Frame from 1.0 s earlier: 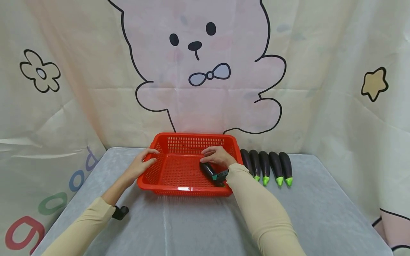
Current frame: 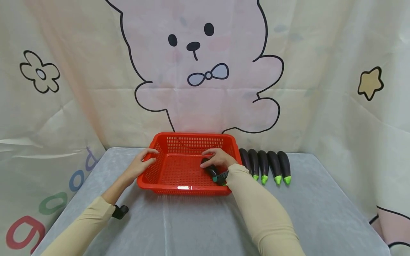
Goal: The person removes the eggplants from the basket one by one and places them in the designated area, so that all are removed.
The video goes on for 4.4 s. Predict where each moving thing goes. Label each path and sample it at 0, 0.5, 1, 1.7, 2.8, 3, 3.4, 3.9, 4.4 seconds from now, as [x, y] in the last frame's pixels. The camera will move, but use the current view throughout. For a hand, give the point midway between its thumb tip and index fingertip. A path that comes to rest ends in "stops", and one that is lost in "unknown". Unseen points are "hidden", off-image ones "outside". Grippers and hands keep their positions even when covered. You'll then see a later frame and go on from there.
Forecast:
dark purple eggplant with green stem: [211, 171] [208, 169] [205, 160] [214, 149] [236, 146] [243, 146] [258, 148] [272, 153] [289, 159]
right hand: [204, 161] [203, 160] [202, 145] [213, 132] [240, 128] [248, 129] [263, 130] [277, 135] [293, 142]

